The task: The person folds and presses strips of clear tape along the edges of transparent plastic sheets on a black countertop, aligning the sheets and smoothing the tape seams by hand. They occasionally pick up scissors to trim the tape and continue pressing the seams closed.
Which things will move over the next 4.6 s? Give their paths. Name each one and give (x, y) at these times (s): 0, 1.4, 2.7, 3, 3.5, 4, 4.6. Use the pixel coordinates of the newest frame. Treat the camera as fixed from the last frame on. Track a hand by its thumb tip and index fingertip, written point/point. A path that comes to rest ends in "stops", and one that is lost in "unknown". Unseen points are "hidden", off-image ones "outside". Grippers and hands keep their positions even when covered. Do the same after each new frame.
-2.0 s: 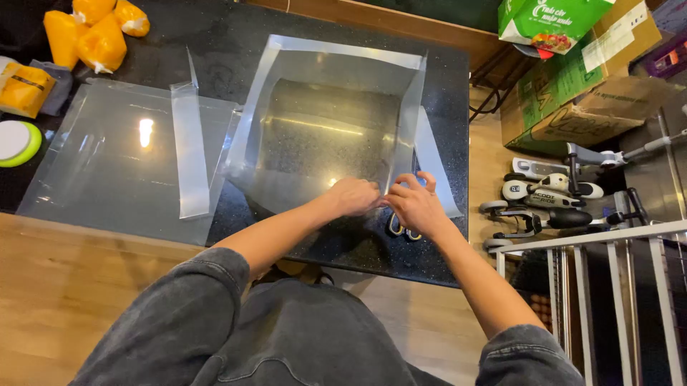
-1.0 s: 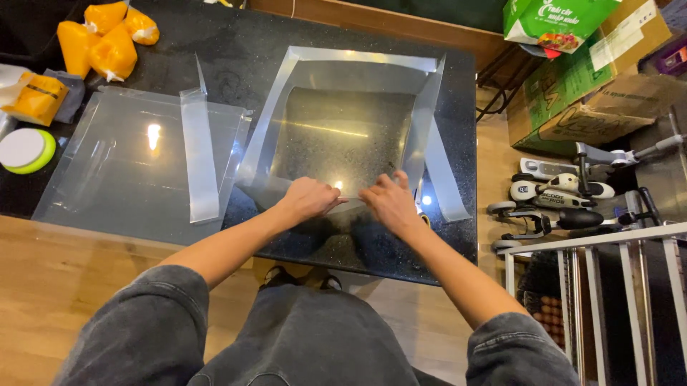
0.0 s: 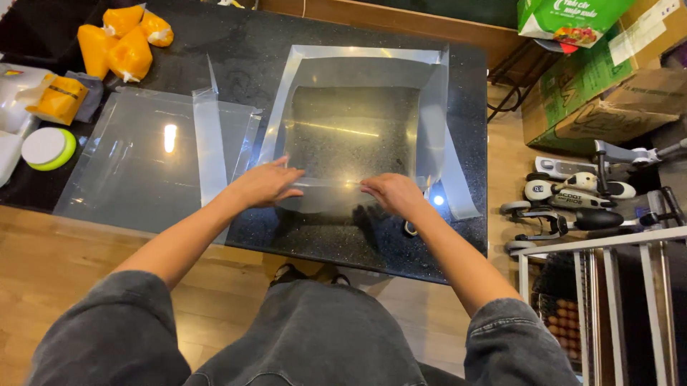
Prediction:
clear plastic box sleeve with folded edges: (356, 127) (330, 118) (312, 117) (325, 119) (337, 119) (333, 120) (329, 123)
left hand: (299, 194)/(301, 170) (288, 137)/(278, 114) (364, 192)/(352, 178) (355, 191)/(348, 172) (351, 193)/(338, 180) (334, 194)/(316, 195) (304, 198)/(295, 190)
right hand: (363, 191)/(362, 184) (356, 188)/(353, 180) (377, 190)/(371, 175) (382, 191)/(375, 174) (377, 190)/(376, 179) (349, 191)/(352, 186) (348, 187)/(348, 177)

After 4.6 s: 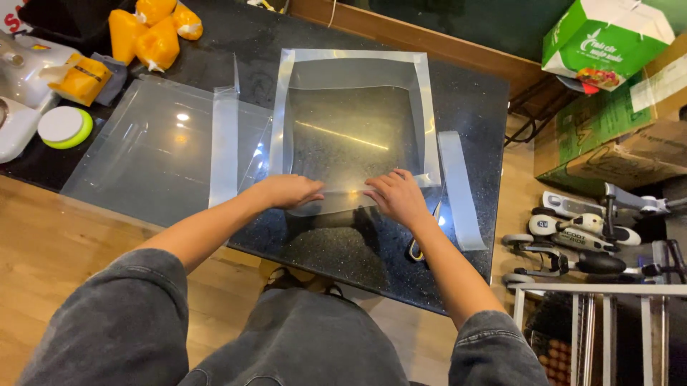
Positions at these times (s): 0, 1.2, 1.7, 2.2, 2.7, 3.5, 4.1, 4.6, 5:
clear plastic box sleeve with folded edges: (354, 129) (351, 125) (335, 120) (337, 128) (336, 132) (338, 136) (338, 140) (332, 149) (325, 151)
left hand: (321, 200)/(312, 191) (313, 185)/(313, 161) (399, 194)/(399, 176) (413, 205)/(411, 197) (410, 207)/(407, 201) (408, 208)/(405, 200) (407, 208)/(399, 203) (404, 204)/(413, 200) (396, 202)/(396, 203)
right hand: (367, 193)/(368, 183) (435, 177)/(432, 163) (410, 190)/(417, 177) (419, 202)/(420, 200) stops

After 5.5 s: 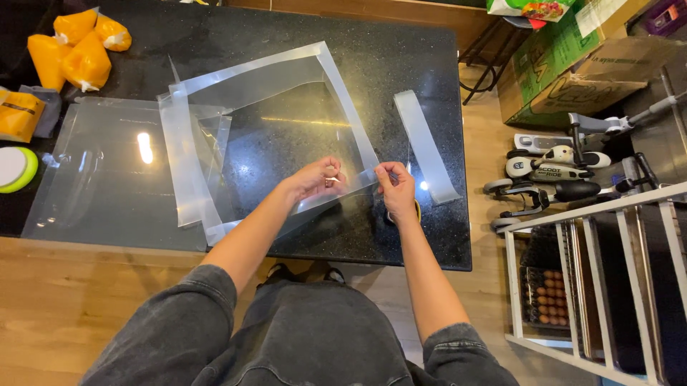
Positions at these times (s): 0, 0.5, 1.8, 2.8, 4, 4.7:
clear plastic box sleeve with folded edges: (274, 139) (270, 136) (281, 139) (323, 144) (331, 159) (318, 159)
left hand: (338, 171)/(338, 170) (304, 171)/(300, 169) (281, 166)/(273, 160) (230, 160)/(185, 158) (249, 174)/(214, 152) (210, 138)/(192, 133)
right hand: (378, 169)/(377, 169) (372, 166)/(371, 168) (308, 208)/(293, 216) (266, 182)/(258, 182) (255, 152)/(250, 152) (248, 165)/(243, 141)

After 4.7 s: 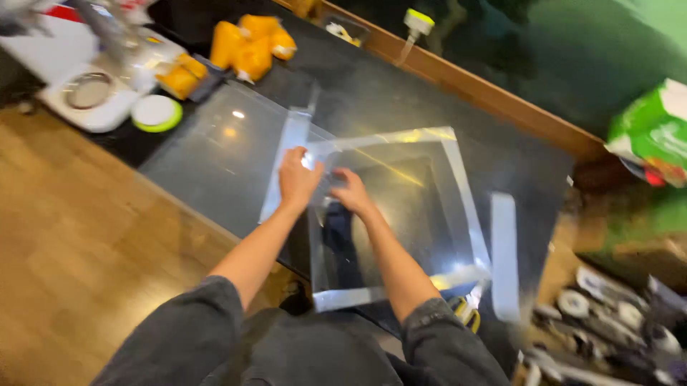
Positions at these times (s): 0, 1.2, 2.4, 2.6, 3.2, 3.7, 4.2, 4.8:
clear plastic box sleeve with folded edges: (395, 217) (402, 218) (412, 223) (413, 225) (397, 228) stops
left hand: (316, 161)/(303, 152) (296, 168)/(288, 162) (295, 173)/(296, 168) (297, 173)/(301, 170) (293, 172)/(300, 174) (328, 195)/(319, 188) (328, 170)/(329, 167) (311, 161)/(315, 160)
right hand: (330, 193)/(336, 171) (314, 178)/(312, 176) (324, 185)/(326, 185) (333, 186)/(332, 183) (347, 198)/(344, 181) (333, 201)/(332, 190) (327, 207)/(330, 189) (327, 205)/(328, 190)

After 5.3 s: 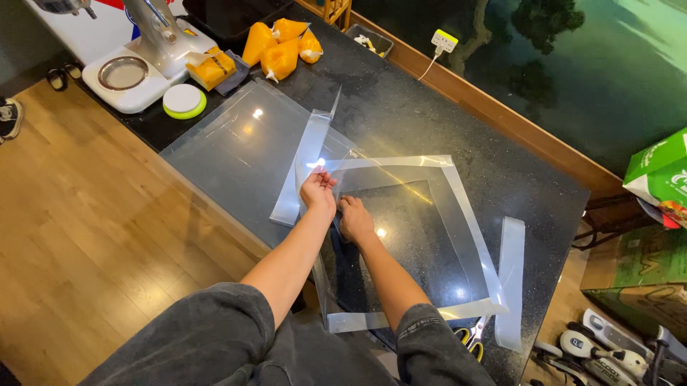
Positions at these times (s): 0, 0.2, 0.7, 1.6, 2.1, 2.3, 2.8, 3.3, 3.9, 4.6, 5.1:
crumpled clear protective film: hidden (338, 220) (340, 214) (330, 199) (330, 200) (330, 200) (333, 200) (332, 199) (335, 198) (333, 199) (343, 195)
left hand: (314, 172)/(318, 171) (306, 166)/(315, 167) (320, 167)/(316, 171) (323, 171)/(320, 175) (323, 173)/(323, 178) (324, 173)/(323, 177) (319, 178)/(322, 176) (321, 177)/(325, 177) (323, 176)/(326, 178) (321, 181)/(322, 185) (339, 191)/(337, 194)
right hand: (343, 213)/(339, 203) (346, 215)/(339, 202) (350, 216)/(342, 209) (330, 173)/(329, 177) (330, 173)/(329, 177) (330, 173)/(329, 177) (332, 172)/(330, 177) (332, 172)/(330, 176) (333, 171)/(331, 174) (332, 172)/(331, 179) (363, 182)/(350, 175)

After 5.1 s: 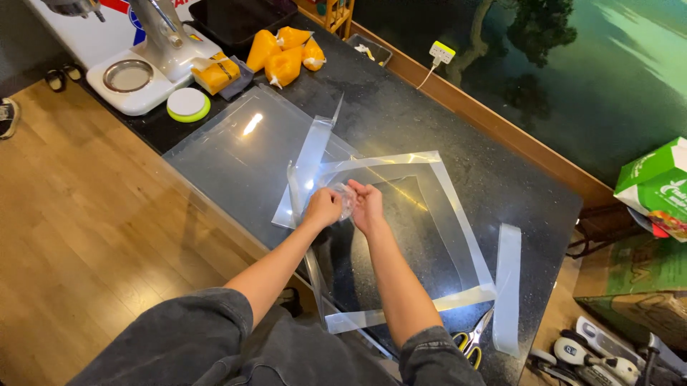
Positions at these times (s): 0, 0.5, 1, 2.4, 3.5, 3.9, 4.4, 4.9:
clear plastic box sleeve with folded edges: (395, 240) (395, 241) (399, 245) (396, 256) (363, 255) (361, 258) stops
crumpled clear protective film: (342, 199) (339, 201) (342, 200) hidden hidden (355, 219) (356, 228) (370, 203)
left hand: (339, 195)/(337, 198) (338, 199)/(341, 199) (337, 201)/(327, 195) (338, 221)/(345, 192) (355, 191)/(346, 193) (350, 203)/(346, 200) (366, 221)/(365, 226) (368, 210)/(363, 194)
right hand: (362, 187)/(349, 180) (341, 196)/(342, 189) (343, 200)/(347, 203) (356, 184)/(361, 183) (341, 224)/(346, 224) (364, 187)/(393, 177) (378, 192)/(388, 176) (365, 204)/(383, 190)

